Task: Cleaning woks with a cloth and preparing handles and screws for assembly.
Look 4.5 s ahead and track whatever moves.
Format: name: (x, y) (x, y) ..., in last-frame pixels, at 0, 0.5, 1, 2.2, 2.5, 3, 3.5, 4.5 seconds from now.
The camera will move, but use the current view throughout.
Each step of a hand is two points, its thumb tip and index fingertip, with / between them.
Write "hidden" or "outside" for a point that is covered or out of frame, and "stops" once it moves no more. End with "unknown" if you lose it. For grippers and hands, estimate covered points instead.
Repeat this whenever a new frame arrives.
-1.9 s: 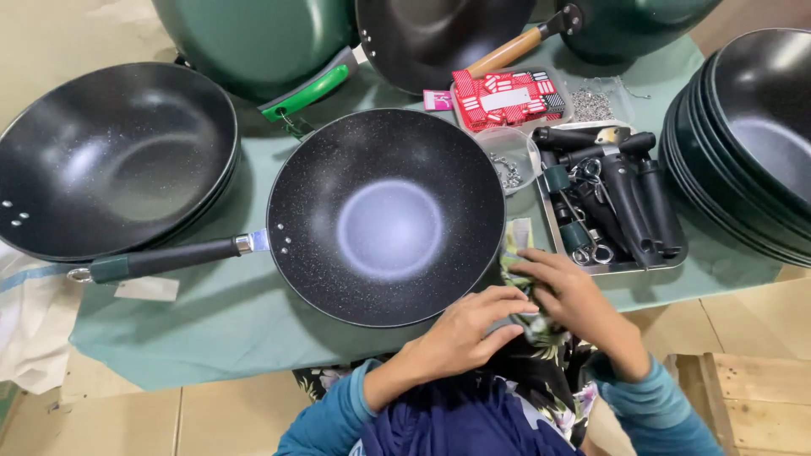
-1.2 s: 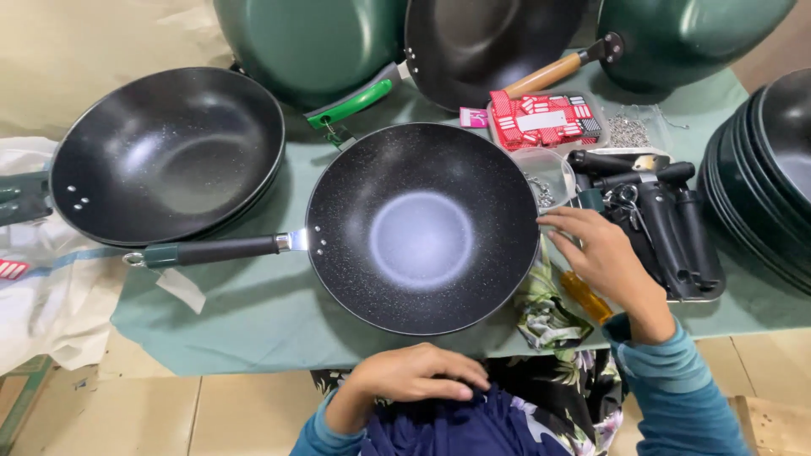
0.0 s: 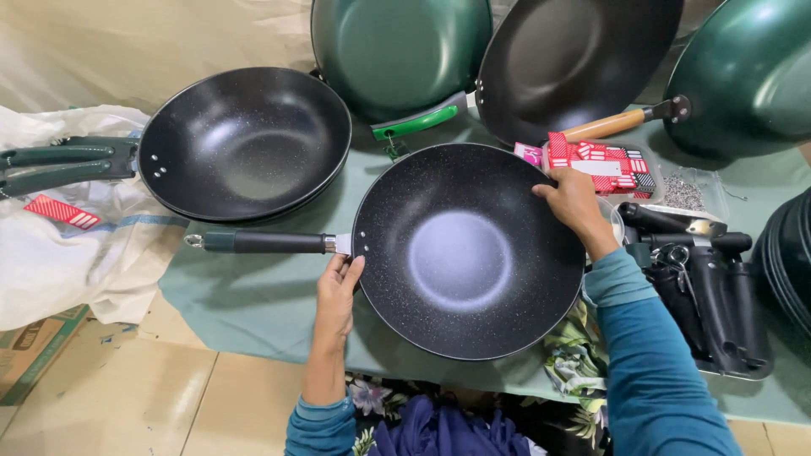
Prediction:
green wok with speckled black interior and black handle: (468, 251) (462, 225) (463, 202) (475, 172) (480, 180) (479, 209) (476, 238) (463, 254)
left hand: (362, 256)/(356, 240) (357, 245)/(346, 225) (356, 237)/(341, 214) (356, 206)/(353, 195) (356, 212)/(352, 199) (353, 230)/(349, 217) (323, 251)/(342, 243) (355, 241)/(354, 247)
right hand: (535, 189)/(543, 180) (542, 161)/(554, 155) (557, 147)/(568, 150) (598, 146)/(608, 142) (610, 175)/(619, 170) (624, 237)/(625, 232) (618, 276)/(616, 272) (585, 294)/(574, 275)

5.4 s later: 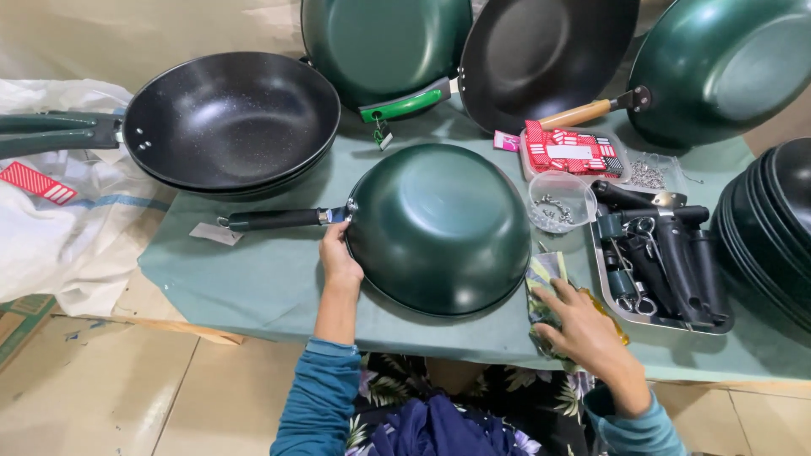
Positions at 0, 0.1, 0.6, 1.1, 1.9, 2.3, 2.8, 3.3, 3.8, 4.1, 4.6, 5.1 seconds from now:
green and white patterned cloth: (547, 304) (548, 305) (573, 273) (371, 207) (327, 219) (284, 222) (253, 234) (244, 235) (267, 232) (306, 225) (262, 229) (251, 234)
left hand: (346, 223)/(348, 222) (347, 224)/(347, 222) (361, 246)/(359, 224) (366, 230)/(345, 185) (329, 218)/(329, 207) (282, 219)/(284, 211) (253, 225)/(250, 217) (235, 231)/(236, 220) (260, 232)/(260, 220) (304, 235)/(305, 219) (255, 232)/(255, 218) (244, 230)/(241, 216)
right hand: (536, 328)/(534, 288) (557, 318)/(539, 285) (594, 264)/(585, 239) (449, 231)/(438, 202) (461, 224)/(453, 209) (462, 225)/(453, 212) (463, 226)/(454, 212) (463, 228)/(454, 213) (463, 226)/(455, 213) (463, 226)/(454, 213) (461, 226)/(453, 212) (456, 224)/(450, 210)

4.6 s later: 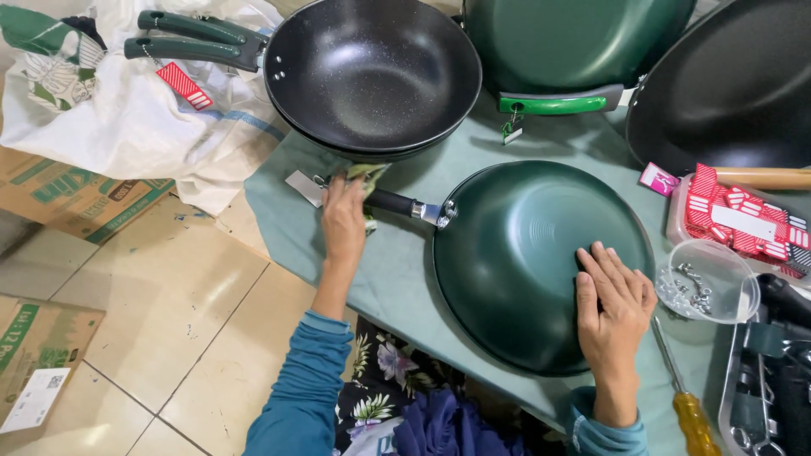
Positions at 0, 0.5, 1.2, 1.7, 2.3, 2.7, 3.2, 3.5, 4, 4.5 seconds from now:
green and white patterned cloth: (362, 186) (349, 185) (348, 186) (393, 192) (407, 194) (382, 185) (362, 188) (416, 196) (383, 188) (383, 185)
left hand: (357, 191)/(362, 177) (346, 183)/(348, 167) (345, 182)/(347, 169) (387, 203)/(392, 185) (405, 215)/(410, 195) (380, 196)/(382, 181) (358, 188)/(358, 175) (415, 222)/(419, 203) (380, 199)/(382, 183) (377, 194)/(380, 177)

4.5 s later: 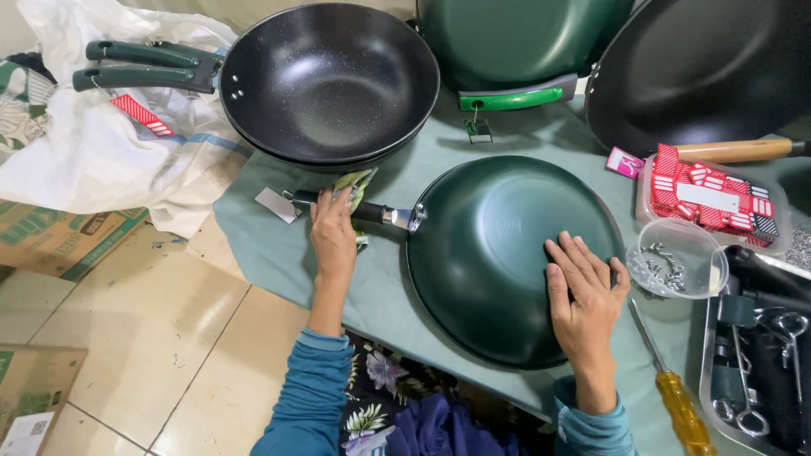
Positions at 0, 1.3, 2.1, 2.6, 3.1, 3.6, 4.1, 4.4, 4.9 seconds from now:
green and white patterned cloth: (354, 196) (378, 203) (471, 159) (505, 188) (512, 181) (496, 149) (520, 183) (489, 151) (537, 173)
left hand: (348, 206)/(349, 188) (372, 221)/(374, 204) (463, 160)/(465, 153) (498, 209)/(510, 197) (503, 199)/(514, 189) (492, 150)/(498, 145) (524, 207)/(531, 195) (482, 151)/(483, 147) (542, 190)/(549, 182)

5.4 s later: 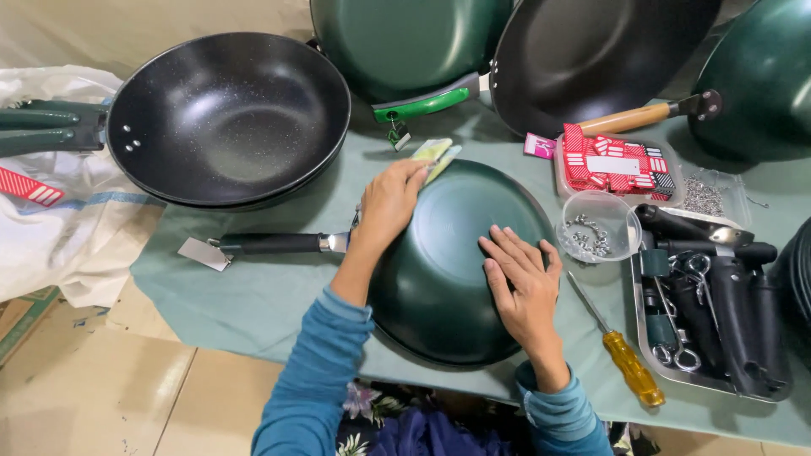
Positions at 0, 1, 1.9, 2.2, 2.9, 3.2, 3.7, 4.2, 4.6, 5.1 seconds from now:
green and white patterned cloth: (428, 162) (457, 183) (547, 280) (528, 215) (528, 247) (516, 220) (500, 228) (448, 264) (466, 204) (408, 241)
left hand: (426, 172)/(430, 166) (482, 167)/(460, 194) (445, 197)/(445, 188) (446, 199)/(447, 192) (446, 196)/(448, 193) (443, 194)/(446, 191) (439, 176)/(443, 176) (435, 145)/(442, 157) (439, 138)/(429, 178) (444, 142)/(436, 159)
right hand: (486, 260)/(481, 239) (465, 197)/(466, 173) (547, 292)/(550, 259) (529, 201)/(522, 185) (516, 263)/(522, 232) (511, 229)/(508, 204) (485, 244)/(485, 217) (437, 304)/(431, 269) (440, 231)/(449, 197) (388, 277)/(384, 250)

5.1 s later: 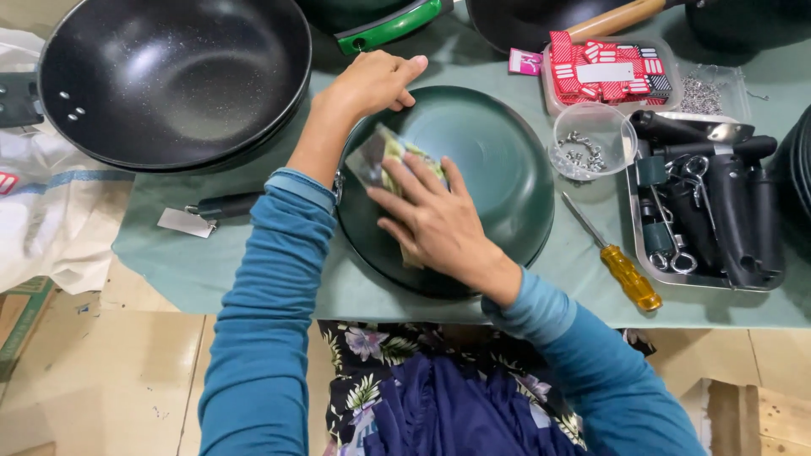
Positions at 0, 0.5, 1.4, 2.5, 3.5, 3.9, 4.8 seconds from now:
green and white patterned cloth: (395, 177) (367, 234) (457, 223) (474, 139) (442, 184) (488, 117) (474, 118)
left hand: (422, 59)/(416, 84) (435, 81)/(417, 74) (429, 93)/(419, 78) (412, 95)/(411, 100) (406, 96)/(410, 95) (404, 95)/(407, 92) (395, 95)/(401, 90)
right hand: (379, 219)/(371, 190) (366, 274)/(348, 258) (438, 269)/(432, 250) (450, 164)/(447, 139) (427, 225)/(418, 195) (474, 129)/(471, 103) (451, 141)/(450, 115)

